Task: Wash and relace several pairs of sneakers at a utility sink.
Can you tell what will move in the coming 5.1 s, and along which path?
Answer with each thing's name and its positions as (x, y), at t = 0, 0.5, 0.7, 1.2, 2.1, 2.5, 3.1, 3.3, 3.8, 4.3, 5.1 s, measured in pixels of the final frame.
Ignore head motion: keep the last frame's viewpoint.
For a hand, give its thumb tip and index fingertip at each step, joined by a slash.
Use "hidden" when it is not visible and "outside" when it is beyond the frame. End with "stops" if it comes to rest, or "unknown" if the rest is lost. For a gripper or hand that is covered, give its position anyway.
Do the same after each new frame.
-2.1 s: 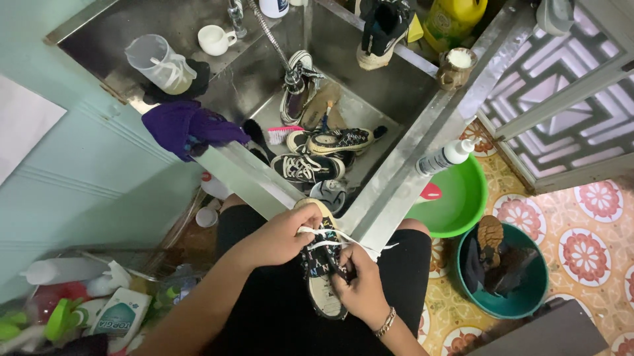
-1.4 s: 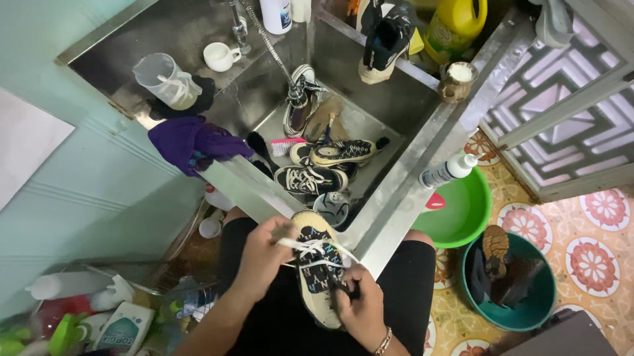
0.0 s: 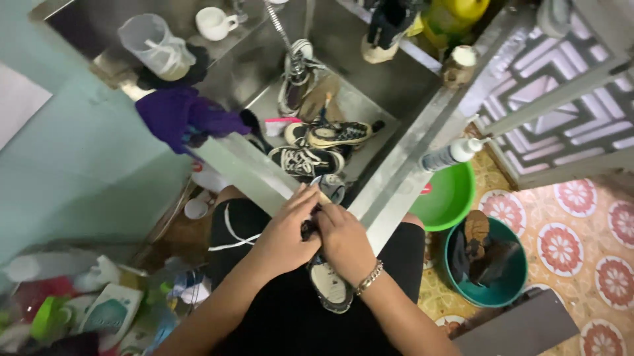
black sneaker with colorful lettering: (325, 269) (326, 278) (326, 266) (327, 261) (336, 248) (356, 180) (367, 157) stops
white shoelace: (241, 238) (313, 235) (331, 237) (362, 242) (252, 208) (22, 299) (215, 235) (259, 232) (308, 261) (285, 234) (159, 38)
left hand: (313, 233)/(316, 190) (316, 249)/(324, 203) (316, 246)/(325, 204) (318, 241)/(324, 200) (226, 210)/(239, 203) (140, 344)/(150, 332) (88, 197)/(94, 192) (184, 210)/(188, 204) (298, 268)/(293, 246) (275, 223)/(298, 207) (164, 38)/(155, 12)
right hand: (320, 233)/(317, 218) (311, 248)/(327, 244) (347, 249)/(362, 248) (411, 233)/(420, 244) (356, 254)/(361, 244) (368, 182)/(372, 178) (303, 247)/(308, 260) (341, 228)/(332, 238) (323, 224)/(319, 229) (298, 236)/(294, 217) (333, 245)/(342, 234)

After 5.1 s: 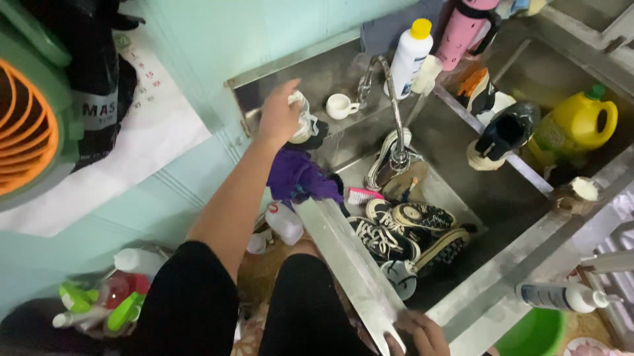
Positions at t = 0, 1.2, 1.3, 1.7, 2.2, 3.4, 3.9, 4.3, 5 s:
white shoelace: (296, 102) (302, 119) (302, 119) (299, 113) (385, 190) hidden hidden hidden hidden
clear plastic measuring jug: (300, 119) (300, 119) (300, 119) (303, 107) (393, 182) (395, 192) (400, 187) (390, 189) (340, 146)
flexible metal faucet sprayer: (399, 136) (399, 136) (399, 136) (399, 136) (399, 136) (379, 140) (394, 144) (394, 135) (394, 135)
left hand: (297, 100)/(298, 80) (297, 113)/(298, 102) (302, 122)/(288, 100) (312, 124)/(282, 101) (390, 204)/(372, 173) (382, 130)/(388, 141) (386, 131)/(406, 148) (394, 172)/(374, 143) (332, 163)/(333, 128)
right hand: (388, 331)/(400, 323) (398, 340)/(407, 338) (398, 337)/(406, 338) (389, 334)/(398, 330) (376, 216)/(396, 198) (386, 213)/(392, 215) (392, 207)/(402, 200) (385, 209)/(392, 203) (381, 202)/(395, 189)

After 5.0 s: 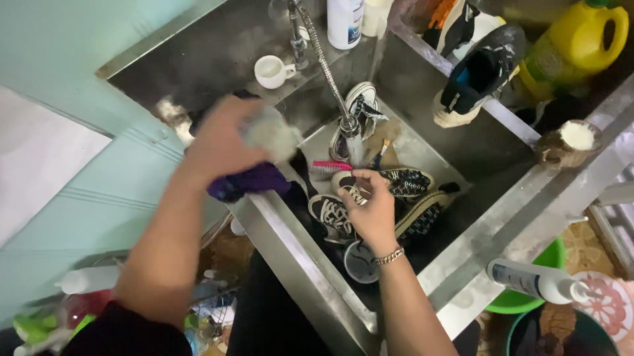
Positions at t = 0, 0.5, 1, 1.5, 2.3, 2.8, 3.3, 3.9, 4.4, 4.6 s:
clear plastic measuring jug: (269, 134) (212, 86) stops
black sneaker with cream toe cap: (332, 214) (332, 214) (332, 214) (332, 214) (332, 214) (332, 214) (332, 214) (335, 203) (365, 200) (383, 253)
off-white shoelace: (333, 214) (333, 214) (333, 214) (333, 214) (333, 214) (333, 214) (333, 214) (333, 214) (377, 185) (400, 228)
flexible metal faucet sprayer: (343, 109) (343, 109) (343, 109) (330, 126) (342, 105) stops
left hand: (267, 155)/(262, 108) (225, 99)/(180, 55) (345, 154)/(329, 112) (334, 127)/(333, 121) (325, 61)/(327, 50) (305, 62)/(310, 43) (308, 132)/(307, 117) (327, 234)/(327, 229) (324, 232)/(316, 226) (318, 234)/(312, 228)
right hand: (337, 191)/(353, 173) (366, 177)/(374, 172) (392, 178)/(396, 169) (383, 181)/(382, 175) (373, 191)/(370, 184) (366, 196)/(365, 192) (359, 209)/(365, 205) (357, 195)/(358, 193) (384, 214)/(382, 202) (393, 266)/(394, 251)

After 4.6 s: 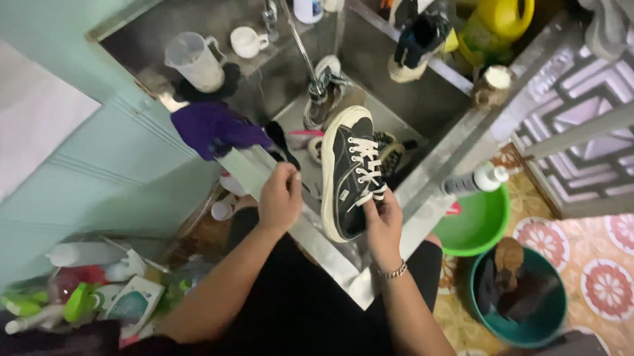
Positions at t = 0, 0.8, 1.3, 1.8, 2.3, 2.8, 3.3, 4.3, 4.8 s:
black sneaker with cream toe cap: (351, 173) (326, 250) (327, 251) (321, 257) (317, 261) (321, 254) (328, 262) (340, 264) (335, 262)
off-white shoelace: (366, 168) (334, 239) (344, 266) (333, 256) (323, 257) (324, 241) (329, 262) (342, 276) (350, 267)
left hand: (299, 177)/(294, 174) (325, 276)/(332, 263) (331, 296)/(318, 291) (316, 312)/(324, 302) (199, 241)/(219, 258) (320, 285)/(325, 267) (270, 288)/(261, 300) (311, 283)/(327, 262) (310, 275)/(316, 260)
right hand: (362, 196)/(363, 186) (344, 290)/(367, 259) (404, 276)/(407, 275) (406, 296)/(408, 300) (428, 288)/(429, 291) (345, 278)/(355, 260) (367, 280)/(380, 259) (404, 320)/(396, 322) (457, 281)/(465, 279)

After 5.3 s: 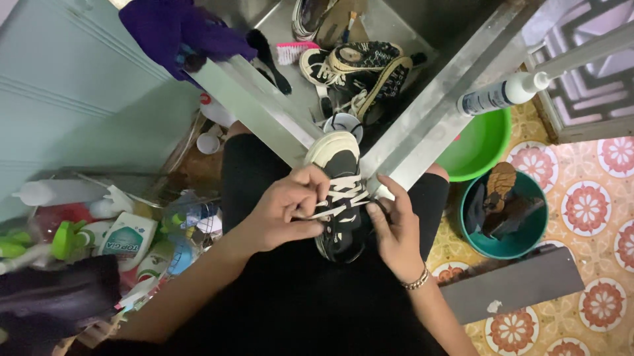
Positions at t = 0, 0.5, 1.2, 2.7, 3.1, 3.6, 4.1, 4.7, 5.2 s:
off-white shoelace: (339, 196) (334, 194) (278, 187) (375, 192) (332, 181) (311, 202) (282, 189) (332, 200) (361, 185)
left hand: (317, 227)/(295, 219) (276, 230)/(288, 232) (85, 161)/(115, 191) (318, 205)/(330, 190) (329, 194)/(321, 201) (244, 220)/(270, 217) (105, 220)/(142, 222) (339, 218)/(338, 159) (319, 214)/(351, 167)
right hand: (368, 207)/(381, 179) (371, 204)/(377, 178) (356, 211)/(347, 186) (479, 205)/(482, 209) (344, 218)/(372, 211) (369, 210)/(384, 189) (367, 216)/(370, 179) (350, 227)/(341, 212) (465, 232)/(445, 182)

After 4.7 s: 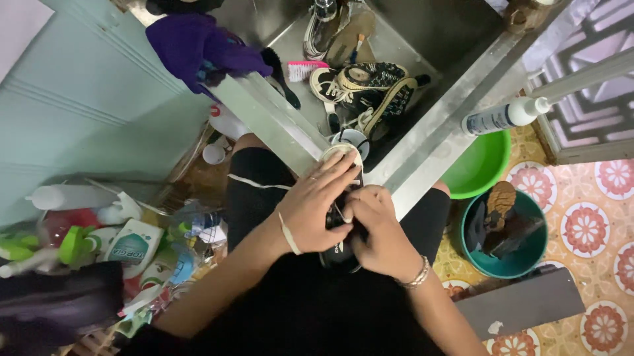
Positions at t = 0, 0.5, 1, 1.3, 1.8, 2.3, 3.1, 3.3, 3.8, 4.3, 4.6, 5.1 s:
black sneaker with cream toe cap: (340, 206) (348, 208) (359, 207) (353, 204) (399, 244) (483, 272) (304, 163) stops
off-white shoelace: (342, 206) (370, 192) (372, 184) (350, 178) (254, 151) (248, 155) (227, 168) (267, 219) (494, 252) (378, 221) (368, 217) (368, 201)
left hand: (349, 223)/(350, 166) (329, 219)/(362, 174) (367, 191)/(369, 170) (355, 169)/(345, 165) (37, 50)/(44, 37) unknown
right hand: (359, 234)/(351, 218) (473, 239)/(452, 191) (436, 247)/(433, 233) (365, 219)/(376, 196) (432, 261)/(419, 222) (507, 286)/(508, 273) (287, 267)/(274, 203) (329, 241)/(321, 245) (537, 249)/(490, 276) (394, 215)/(377, 207) (377, 231)/(369, 223) (359, 211)/(367, 196)

